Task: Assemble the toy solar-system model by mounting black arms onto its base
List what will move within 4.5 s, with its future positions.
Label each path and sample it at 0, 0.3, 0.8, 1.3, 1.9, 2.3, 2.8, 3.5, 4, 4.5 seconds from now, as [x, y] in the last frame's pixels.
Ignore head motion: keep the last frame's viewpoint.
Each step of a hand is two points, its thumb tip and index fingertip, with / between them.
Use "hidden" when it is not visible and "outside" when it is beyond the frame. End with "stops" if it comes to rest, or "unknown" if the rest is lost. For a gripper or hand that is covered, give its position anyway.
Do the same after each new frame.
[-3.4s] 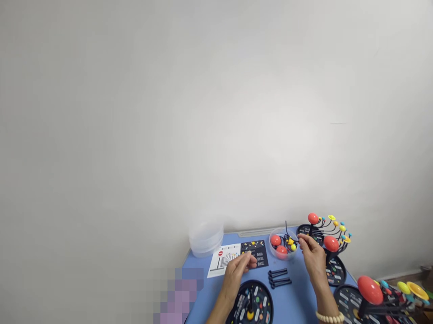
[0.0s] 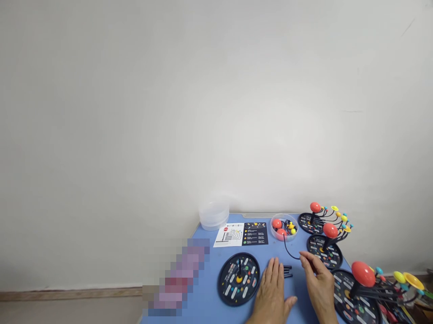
long curved black arm: [288, 252] [288, 252] [284, 259] [281, 259] [276, 257] [280, 251] [268, 249] [272, 246] [277, 248] [276, 257]
left hand: [296, 299]/[282, 265] [287, 291]/[281, 261] [286, 310]/[279, 272] [287, 319]/[280, 277] [276, 314]/[278, 288] outside/[282, 293] [278, 254]/[283, 265] [282, 250]/[283, 263] [278, 287]/[282, 301] [275, 302]/[278, 275]
right hand: [302, 258]/[299, 255] [302, 258]/[299, 254] [300, 260]/[295, 259] [295, 253]/[288, 254] [293, 253]/[285, 253] [295, 256]/[287, 255] [278, 266]/[275, 264] [285, 248]/[281, 250] [285, 252]/[282, 260] [286, 249]/[280, 252]

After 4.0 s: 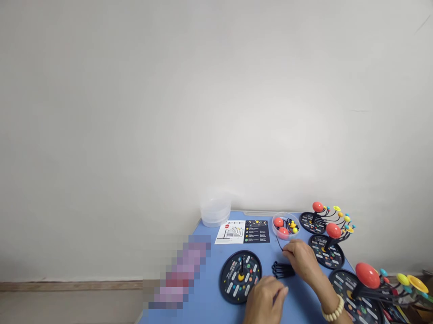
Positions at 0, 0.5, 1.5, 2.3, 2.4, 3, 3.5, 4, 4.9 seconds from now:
long curved black arm: [281, 247] [278, 255] stops
curved black arm: hidden hidden hidden hidden hidden hidden hidden [289, 220] [283, 241]
bunch of straight black rods: [283, 269] [283, 269] [285, 268] [280, 251] stops
left hand: [281, 286]/[285, 299] [278, 300]/[281, 273] [278, 287]/[275, 263] [293, 271]/[307, 273] [291, 269]/[304, 271] [290, 259]/[297, 259] [289, 254]/[292, 255] [301, 276]/[308, 282] [282, 245]/[282, 264]
right hand: [287, 250]/[285, 259] [288, 248]/[283, 251] [300, 274]/[292, 261] [296, 223]/[291, 226] [293, 225]/[290, 227] [287, 219]/[285, 224] [294, 221]/[290, 221] [291, 221]/[288, 214] [287, 232]/[285, 232]

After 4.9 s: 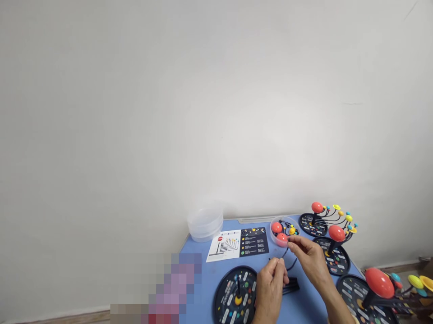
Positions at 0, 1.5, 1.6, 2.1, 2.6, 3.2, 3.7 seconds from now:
left hand: [284, 257]/[285, 279] [284, 252]/[284, 261] [277, 250]/[276, 250] [308, 294]/[311, 306] [313, 302]/[313, 314] [313, 300]/[312, 312] [295, 284]/[302, 298]
right hand: [288, 241]/[286, 241] [288, 254]/[286, 258] [289, 251]/[287, 256] [293, 252]/[290, 256] [293, 250]/[288, 253] [298, 246]/[292, 245] [280, 235]/[281, 234]

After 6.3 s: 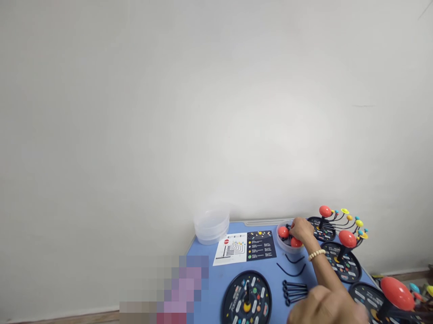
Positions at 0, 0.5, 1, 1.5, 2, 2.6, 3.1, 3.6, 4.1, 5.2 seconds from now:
curved black arm: hidden hidden hidden [291, 222] [294, 224] [294, 219] [299, 223] [300, 218] [296, 225] [301, 228]

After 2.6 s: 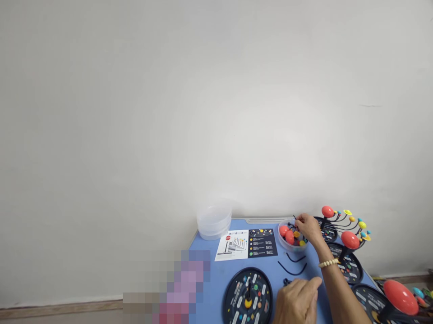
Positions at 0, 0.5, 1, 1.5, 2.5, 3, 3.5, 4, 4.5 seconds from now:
curved black arm: [296, 219] [300, 223] [301, 218] [297, 225] [302, 228] [301, 229] [298, 229] [299, 228] [289, 249]
left hand: [315, 291]/[323, 283] [313, 291]/[323, 286] [313, 292]/[324, 293] [312, 292]/[324, 297] [312, 292]/[322, 302] [313, 295]/[322, 304] [312, 299]/[322, 306] [310, 297]/[321, 303] [290, 252]/[295, 260]
right hand: [300, 223]/[297, 225] [304, 229]/[300, 227] [303, 220]/[301, 222] [299, 227]/[298, 227] [305, 223]/[304, 227] [307, 232]/[304, 232] [303, 231]/[302, 230] [304, 232]/[302, 231] [287, 247]/[291, 250]

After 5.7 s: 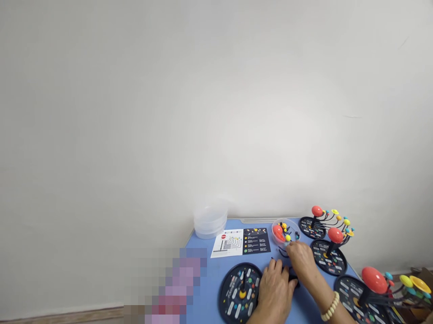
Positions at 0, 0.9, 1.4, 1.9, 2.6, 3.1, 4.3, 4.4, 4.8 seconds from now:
curved black arm: [283, 255] [278, 255] [287, 263] [287, 263] [282, 260] stops
curved black arm: [284, 249] [285, 252] [286, 254] [288, 257] [286, 259] stops
right hand: [292, 252]/[288, 257] [286, 256]/[283, 264] [293, 253]/[290, 260] [305, 244]/[296, 243] [293, 259]/[286, 262] stops

